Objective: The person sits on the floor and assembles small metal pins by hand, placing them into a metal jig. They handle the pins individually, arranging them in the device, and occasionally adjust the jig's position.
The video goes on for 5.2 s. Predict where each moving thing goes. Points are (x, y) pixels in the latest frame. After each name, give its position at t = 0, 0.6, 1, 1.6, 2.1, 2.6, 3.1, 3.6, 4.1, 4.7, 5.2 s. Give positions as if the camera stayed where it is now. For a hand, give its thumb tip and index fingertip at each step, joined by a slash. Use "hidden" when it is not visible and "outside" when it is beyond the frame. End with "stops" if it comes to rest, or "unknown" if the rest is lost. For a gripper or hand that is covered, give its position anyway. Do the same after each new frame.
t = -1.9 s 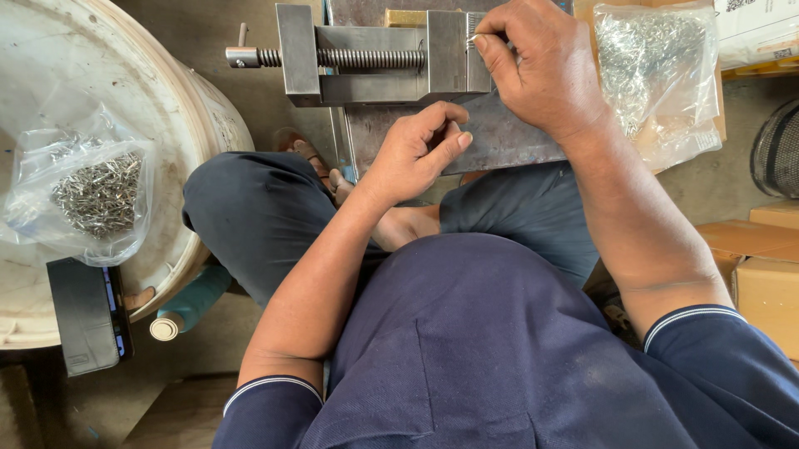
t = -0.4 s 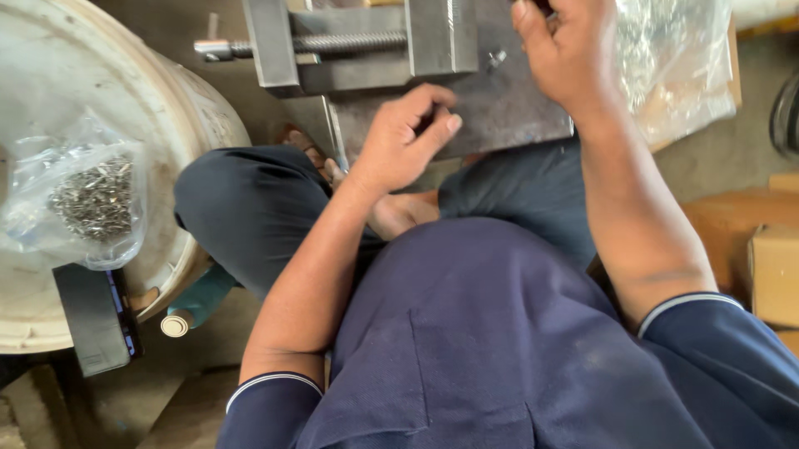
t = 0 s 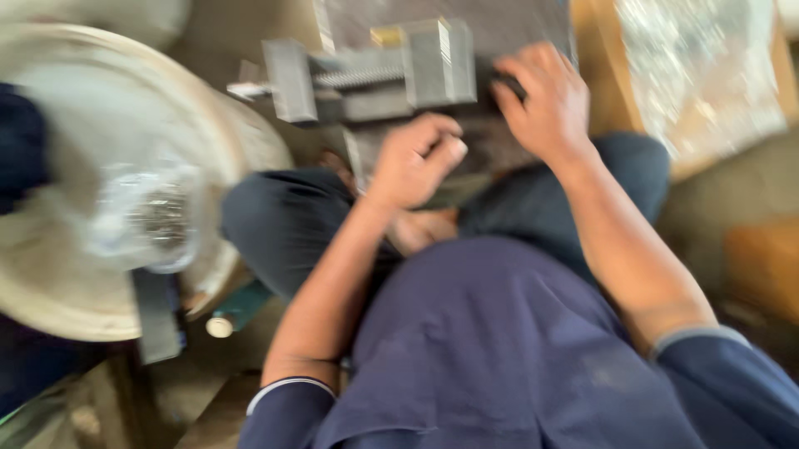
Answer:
small metal pin: hidden hidden (478, 139) (474, 79) (461, 69) hidden hidden hidden hidden hidden hidden
small metal pin: hidden hidden hidden hidden hidden hidden hidden hidden (492, 127) (477, 149) (494, 116)
left hand: (459, 149)/(456, 136) (459, 144)/(452, 120) (473, 148)/(467, 151) (471, 152)/(465, 149) (475, 154)/(468, 148) (475, 154)/(468, 147) (473, 151)/(466, 146) (470, 151)/(465, 145) (474, 153)/(466, 147) (483, 160)/(476, 151) (478, 154)/(475, 140)
right hand: (501, 91)/(504, 74) (487, 102)/(486, 99) (492, 136)/(491, 139) (484, 81)/(489, 76) (473, 63)/(476, 63) (493, 66)/(488, 54) (498, 108)/(491, 79) (493, 151)/(494, 126) (497, 135)/(499, 124) (481, 137)/(485, 133) (497, 118)/(501, 115)

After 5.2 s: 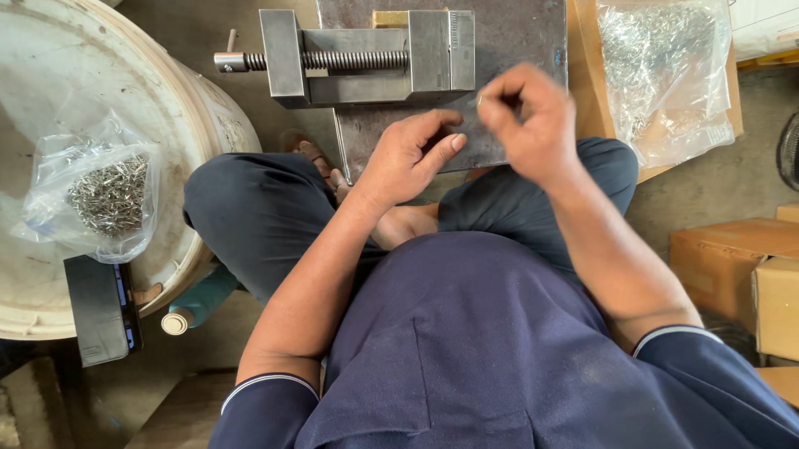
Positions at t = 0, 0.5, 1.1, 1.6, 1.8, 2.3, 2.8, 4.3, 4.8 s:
small metal pin: (478, 100) (457, 42) hidden hidden hidden hidden hidden hidden hidden
small metal pin: hidden hidden hidden hidden hidden (502, 83) (466, 128) (459, 45) (461, 62)
right hand: (482, 102)/(487, 99) (470, 42)/(475, 40) (490, 45)/(489, 39) (528, 77)/(528, 66) (515, 78)/(516, 68) (503, 96)/(509, 91) (474, 126)/(472, 129) (469, 45)/(478, 50) (472, 59)/(477, 60)

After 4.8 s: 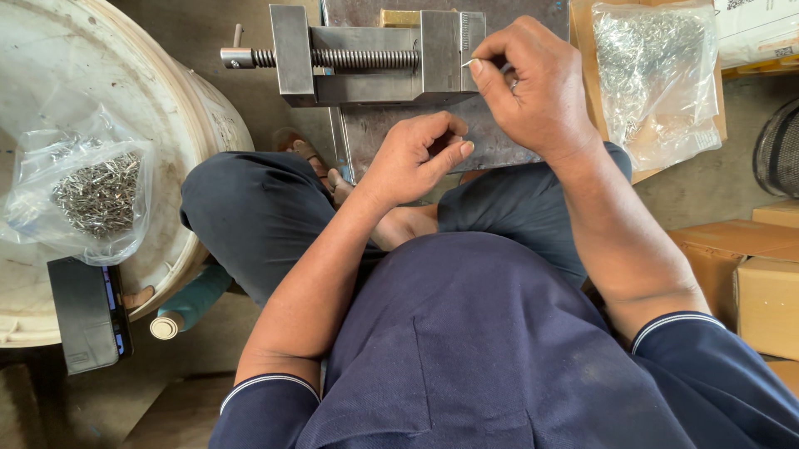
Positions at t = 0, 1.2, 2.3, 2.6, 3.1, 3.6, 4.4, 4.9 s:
small metal pin: hidden (497, 84) (471, 100) (462, 71) hidden hidden hidden hidden
small metal pin: hidden (499, 68) (499, 68) (499, 68) (499, 68) (481, 112) (464, 124) (470, 71)
left hand: (469, 149)/(459, 139) (458, 142)/(450, 134) (456, 132)/(454, 131) (464, 141)/(454, 137) (462, 139)/(455, 132) (465, 140)/(462, 114) (460, 133)/(458, 136) (467, 140)/(460, 134)
right hand: (479, 61)/(484, 63) (501, 92)/(507, 91) (481, 101)/(485, 98) (477, 69)/(476, 69) (520, 67)/(520, 57) (488, 115)/(489, 113) (473, 126)/(480, 121) (483, 70)/(484, 72)

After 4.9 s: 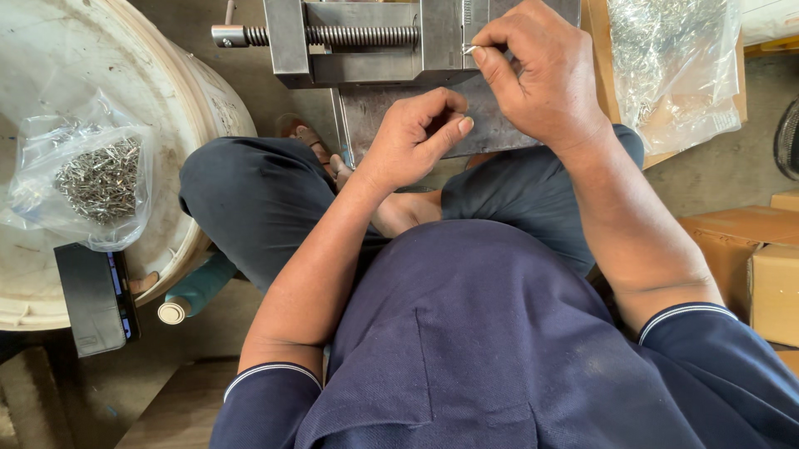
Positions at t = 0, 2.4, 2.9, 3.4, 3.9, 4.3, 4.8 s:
handful of metal pins: hidden hidden hidden hidden (609, 96) (634, 101) (668, 108)
left hand: (470, 123)/(463, 117) (407, 119)/(394, 97) (408, 111)/(397, 89) (406, 113)/(397, 90) (410, 118)/(402, 98) (410, 118)/(402, 96) (418, 112)/(410, 92)

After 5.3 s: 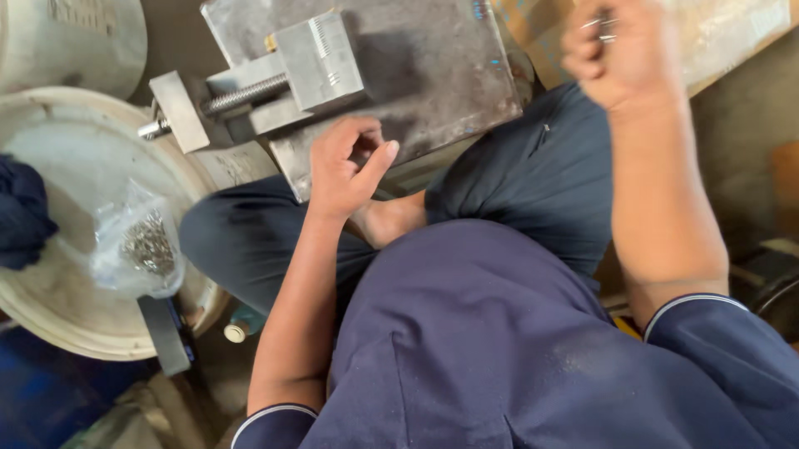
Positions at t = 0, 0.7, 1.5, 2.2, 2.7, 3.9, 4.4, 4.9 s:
handful of metal pins: (602, 26) (413, 81) stops
small metal pin: hidden hidden (451, 85) (401, 133) (366, 79) hidden hidden hidden
left hand: (391, 146)/(377, 135) (401, 151)/(387, 140) (403, 146)/(391, 136) (394, 140)/(393, 142) (399, 143)/(394, 125) stops
right hand: outside/(602, 27) (453, 47)/(438, 45) (456, 94)/(461, 89) (413, 131)/(411, 122) (380, 78)/(382, 78) (435, 86)/(427, 76) (449, 103)/(447, 93) (449, 115)/(455, 114)

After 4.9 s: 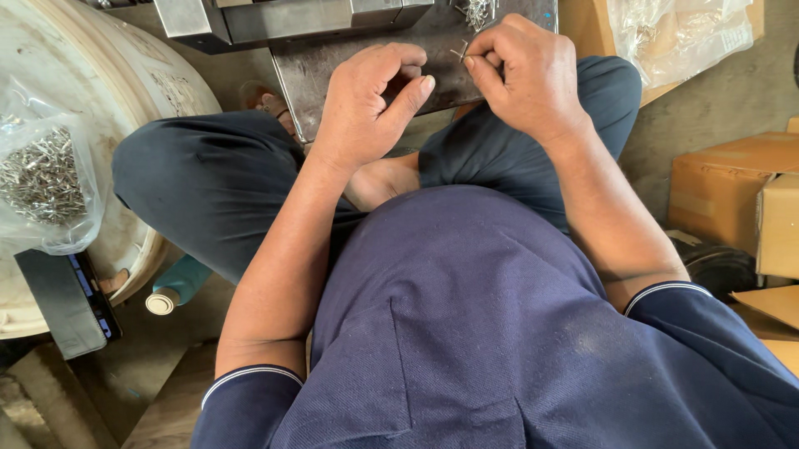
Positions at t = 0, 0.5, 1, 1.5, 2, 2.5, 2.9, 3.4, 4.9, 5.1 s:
small metal pin: (457, 54) (442, 74) (438, 30) outside hidden hidden hidden hidden hidden hidden
small metal pin: hidden hidden hidden (463, 51) (463, 51) (463, 51) (461, 51) (434, 67) hidden hidden
right hand: (473, 60)/(480, 60) (458, 64)/(459, 69) (447, 30)/(457, 27) outside outside (484, 40)/(488, 31) (473, 46)/(478, 33) (451, 54)/(461, 56) outside (518, 12)/(522, 3)

